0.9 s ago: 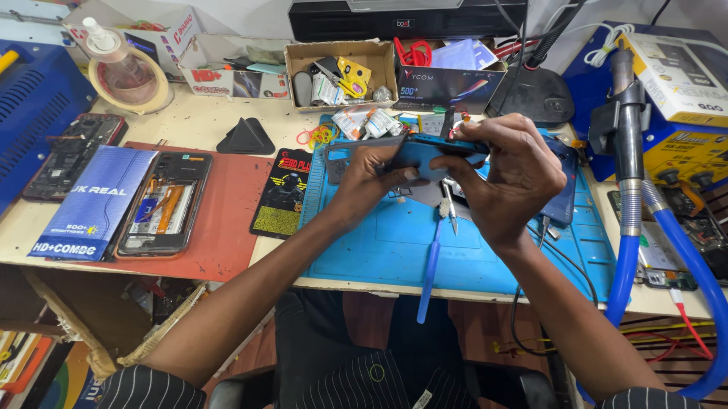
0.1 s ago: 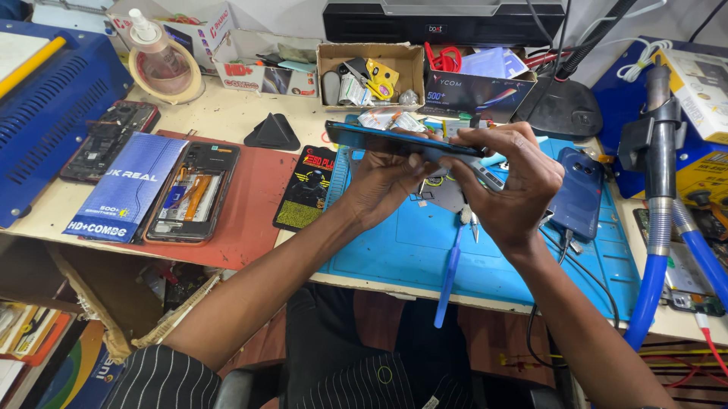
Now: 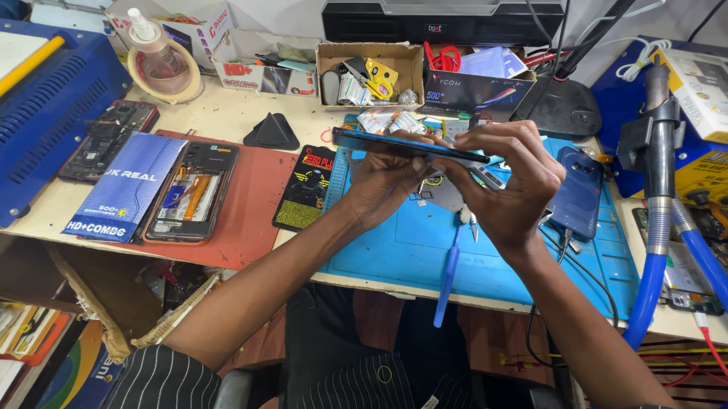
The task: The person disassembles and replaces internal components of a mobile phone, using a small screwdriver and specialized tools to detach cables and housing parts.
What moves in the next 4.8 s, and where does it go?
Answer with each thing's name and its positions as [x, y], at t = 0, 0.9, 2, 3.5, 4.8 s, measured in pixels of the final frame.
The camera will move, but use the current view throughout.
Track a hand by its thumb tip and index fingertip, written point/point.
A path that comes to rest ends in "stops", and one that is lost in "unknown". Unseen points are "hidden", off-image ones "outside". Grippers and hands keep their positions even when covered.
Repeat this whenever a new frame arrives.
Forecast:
opened smartphone with exposed white battery: [409, 147] [415, 153] [414, 150] [437, 206] [443, 214]
left hand: [419, 165]/[427, 145] [433, 175]/[433, 153] [435, 181]/[431, 163] [453, 191]/[448, 183] [452, 209]/[453, 202]
right hand: [438, 157]/[464, 140] [425, 159]/[442, 152] [398, 158]/[413, 124] [448, 162]/[432, 139] [450, 159]/[449, 131]

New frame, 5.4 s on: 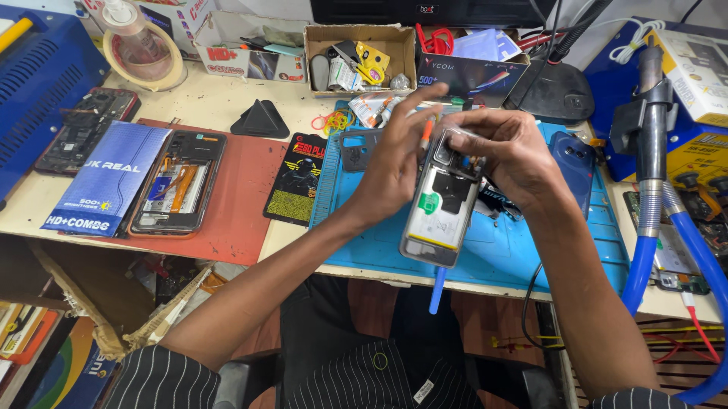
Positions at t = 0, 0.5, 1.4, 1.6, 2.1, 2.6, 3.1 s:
opened smartphone with exposed white battery: [444, 197] [426, 195] [397, 169] [394, 166] [345, 180] [360, 202] [383, 198]
small orange screwdriver: [428, 133] [428, 133] [428, 133] [428, 133] [428, 133] [428, 159] [435, 152]
left hand: [445, 168]/[450, 142] [429, 137]/[460, 133] [383, 119]/[409, 111] [378, 118]/[415, 121] [327, 135]/[340, 126] [349, 144]/[372, 138] [383, 148]/[400, 141]
right hand: [459, 141]/[449, 121] [442, 143]/[438, 126] [474, 114]/[469, 101] [470, 125]/[463, 114] [449, 161]/[435, 141] [439, 183]/[436, 162] [468, 153]/[461, 144]

